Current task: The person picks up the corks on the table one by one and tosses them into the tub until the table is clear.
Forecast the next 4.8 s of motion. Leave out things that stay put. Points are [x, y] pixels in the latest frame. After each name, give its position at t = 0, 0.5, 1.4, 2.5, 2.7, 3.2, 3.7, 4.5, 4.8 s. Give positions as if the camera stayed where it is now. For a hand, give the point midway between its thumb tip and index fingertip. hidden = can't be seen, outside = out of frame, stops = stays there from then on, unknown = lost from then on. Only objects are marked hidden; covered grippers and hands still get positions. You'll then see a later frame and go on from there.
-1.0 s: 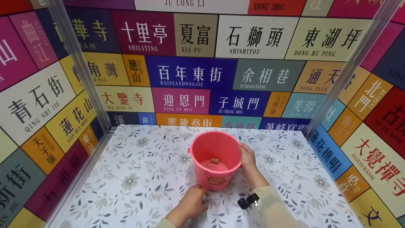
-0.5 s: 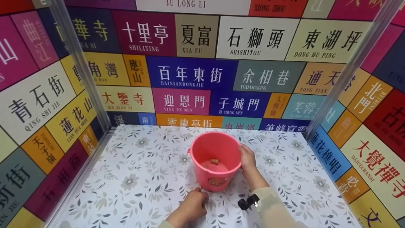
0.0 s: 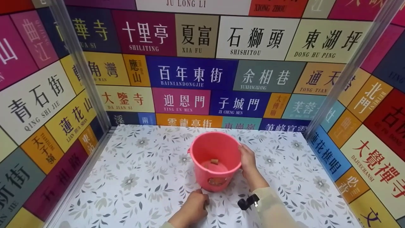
small brown cork: [206, 201] [206, 202] [203, 203] [188, 184] [185, 180] [179, 170] [176, 160] [184, 148] [189, 145]
left hand: [209, 206] [209, 207] [206, 206] [193, 185] [191, 180] [185, 169] [182, 159] [191, 146] [195, 143]

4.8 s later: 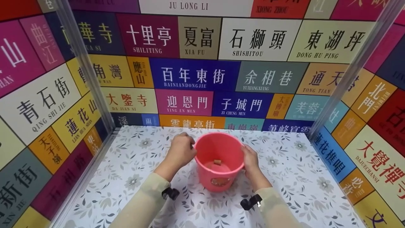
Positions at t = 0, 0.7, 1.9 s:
small brown cork: [192, 146] [203, 139] [216, 140]
left hand: [198, 144] [207, 140] [223, 141]

